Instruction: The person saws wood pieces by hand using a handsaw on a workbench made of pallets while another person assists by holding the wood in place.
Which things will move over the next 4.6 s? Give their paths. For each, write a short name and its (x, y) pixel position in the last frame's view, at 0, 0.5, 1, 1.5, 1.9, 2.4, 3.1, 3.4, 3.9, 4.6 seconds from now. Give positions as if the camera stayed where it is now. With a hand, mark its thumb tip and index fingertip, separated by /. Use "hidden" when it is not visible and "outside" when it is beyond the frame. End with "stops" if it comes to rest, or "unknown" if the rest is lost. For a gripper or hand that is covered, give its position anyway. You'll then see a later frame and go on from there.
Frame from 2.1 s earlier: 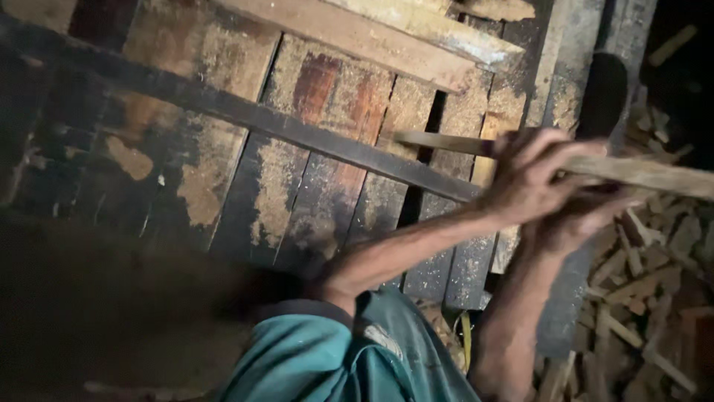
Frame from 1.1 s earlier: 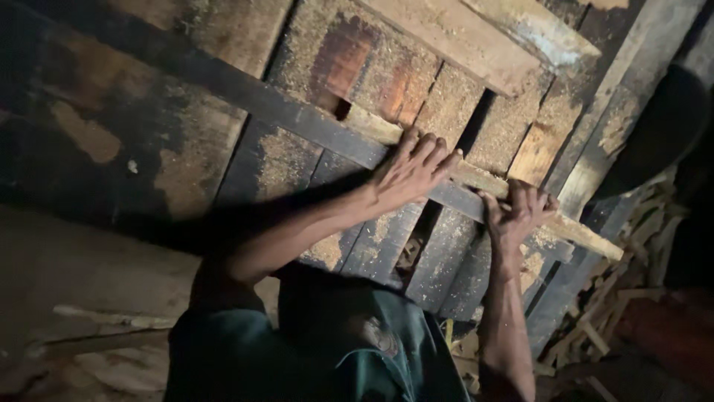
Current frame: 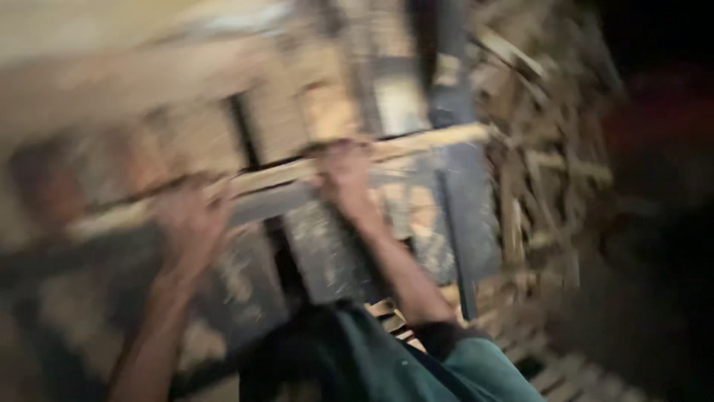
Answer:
tan wooden slat: (284, 174) (269, 101) (448, 252) (459, 382) (470, 399) stops
pinkish-brown plank: (123, 98) (123, 98) (123, 98) (132, 60) (108, 70) (169, 190) (369, 186) (364, 175) (344, 59) (458, 255)
sliding slatted saw table with dark fence: (78, 251) (162, 157) (105, 222) (105, 222) (110, 231) (163, 257) (232, 229) (217, 216) (144, 91) (87, 258)
left hand: (244, 232)/(230, 183) (252, 169)/(245, 91) (201, 150)/(178, 84) (151, 89)/(119, 30) (126, 97)/(78, 45) (175, 202)/(139, 139) (334, 203)/(332, 158) (326, 202)/(315, 154) (333, 116)/(332, 40) (450, 221)/(439, 202)
right hand: (305, 178)/(320, 167) (320, 116)/(327, 86) (452, 278)/(477, 275) (508, 342)/(510, 342) (390, 282)/(394, 286) (387, 290)/(388, 289) (347, 176)/(361, 152) (351, 175)/(364, 151) (347, 65)/(354, 43) (510, 250)/(479, 225)

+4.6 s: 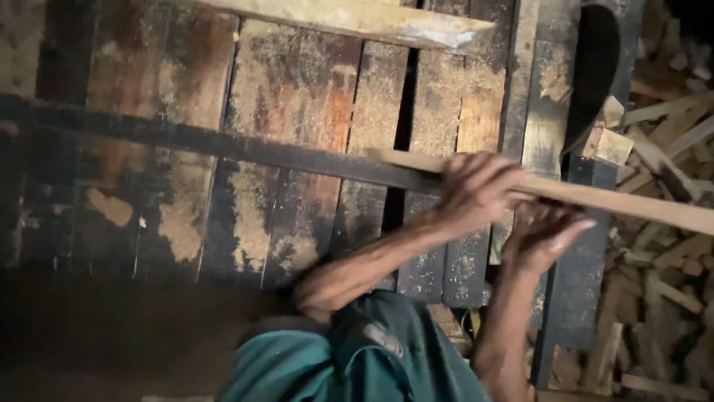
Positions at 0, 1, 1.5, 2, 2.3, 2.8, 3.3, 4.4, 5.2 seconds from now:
pinkish-brown plank: (535, 188) (433, 160) (447, 158) (437, 108) (450, 95) (482, 140) (446, 156) (481, 157) (492, 177)
sliding slatted saw table with dark fence: (234, 148) (234, 148) (262, 131) (292, 115) (289, 103) (298, 151) (213, 154) (279, 143) (251, 151)
left hand: (530, 197)/(522, 172) (402, 195)/(404, 148) (416, 198)/(420, 153) (389, 148)/(388, 88) (402, 138)/(406, 75) (412, 185)/(419, 121) (408, 193)/(419, 136) (429, 189)/(444, 142) (416, 190)/(434, 149)
right hand: (591, 224)/(561, 201) (427, 173)/(449, 157) (445, 171)/(465, 159) (432, 110)/(449, 88) (443, 103)/(459, 85) (458, 142)/(456, 135) (441, 169)/(459, 151) (463, 172)/(484, 153) (466, 182)/(483, 163)

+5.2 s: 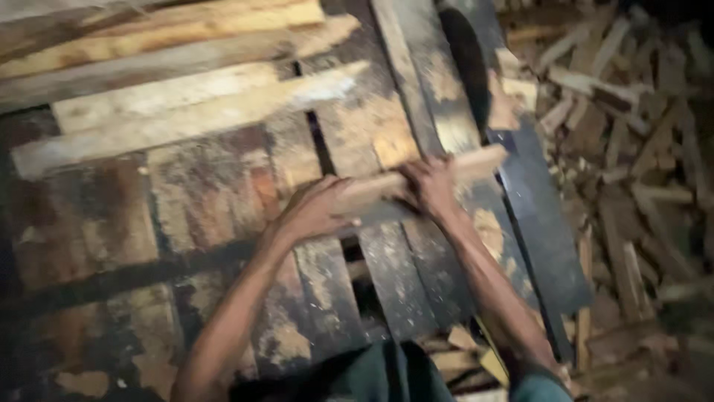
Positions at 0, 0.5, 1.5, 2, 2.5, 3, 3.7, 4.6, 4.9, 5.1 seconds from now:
pinkish-brown plank: (407, 181) outside hidden hidden hidden hidden hidden hidden hidden hidden
pale plank with pointed white-stained end: (190, 121) (186, 162) (346, 200) (318, 155) (319, 216) (518, 127) (404, 178) (342, 187) (313, 155) (404, 183)
sliding slatted saw table with dark fence: (190, 265) (219, 284) (219, 284) (191, 224) (206, 310) (197, 284) (197, 284) (230, 251) (216, 211) (235, 233)
left hand: (353, 224)/(350, 179) (207, 162)/(180, 127) (397, 204)/(380, 173) (353, 184)/(332, 131) (356, 201)/(335, 187) (503, 165)/(490, 144) (372, 235)/(341, 192) (339, 218)/(294, 185) (334, 189)/(294, 146) (373, 215)/(365, 175)
right hand: (393, 192)/(397, 169) (326, 20)/outside (394, 196)/(395, 170) (368, 147)/(374, 122) (378, 187)/(380, 166) (517, 130)/(532, 121) (379, 198)/(386, 176) (349, 183)/(354, 159) (344, 156)/(348, 127) (414, 184)/(421, 158)

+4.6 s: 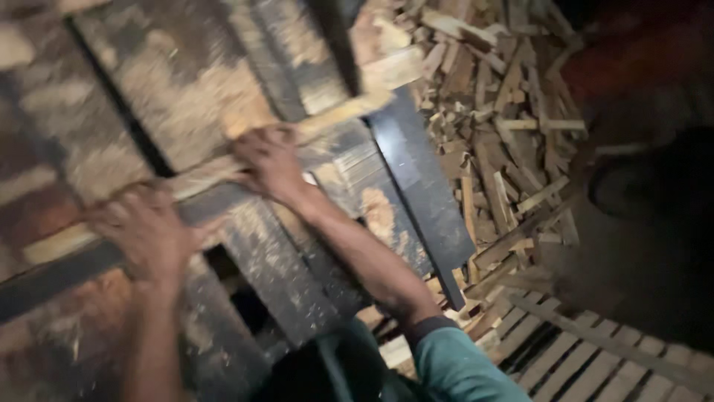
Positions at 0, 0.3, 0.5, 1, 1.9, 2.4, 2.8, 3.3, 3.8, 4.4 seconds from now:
pale plank with pointed white-stained end: (229, 165) (198, 132) (309, 175) hidden hidden hidden hidden hidden hidden hidden
weathered gray-brown plank: hidden hidden hidden outside (239, 165) (264, 184) (201, 92) (283, 160) outside (249, 162)
sliding slatted saw table with dark fence: (50, 279) (11, 226) (52, 259) (30, 369) (30, 369) (87, 263) outside outside stops
left hand: (221, 221)/(151, 181) (210, 186)/(143, 127) (263, 224)/(252, 172) outside (243, 162)/(219, 144) (279, 216)/(242, 167) (236, 141)/(192, 72) (291, 166)/(287, 148) (282, 131)/(291, 131) (207, 222)/(151, 175)
right hand: (231, 181)/(236, 149) (221, 145)/(225, 105) (313, 180)/(322, 151) (408, 198)/(423, 188) (287, 197)/(301, 164) (293, 182)/(298, 153) (242, 97)/(246, 69) (373, 182)/(386, 170) (283, 115)/(300, 86) (270, 163)/(277, 138)

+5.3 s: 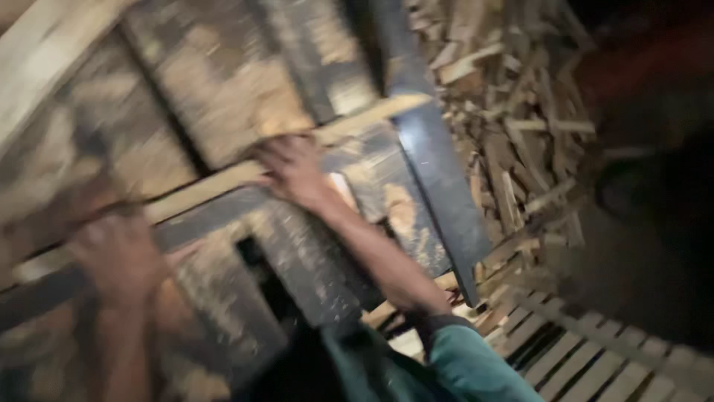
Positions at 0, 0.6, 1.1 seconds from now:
weathered gray-brown plank: (229, 181) (356, 211) hidden
short cream plank: (50, 56) (50, 56) (112, 120)
sliding slatted saw table with dark fence: (56, 290) (88, 358) (88, 358)
left hand: (195, 250)/(139, 209) (207, 229)/(186, 178) (159, 145)/(102, 96)
right hand: (260, 180)/(260, 153) (351, 222)/(355, 211) (500, 352)/(521, 354)

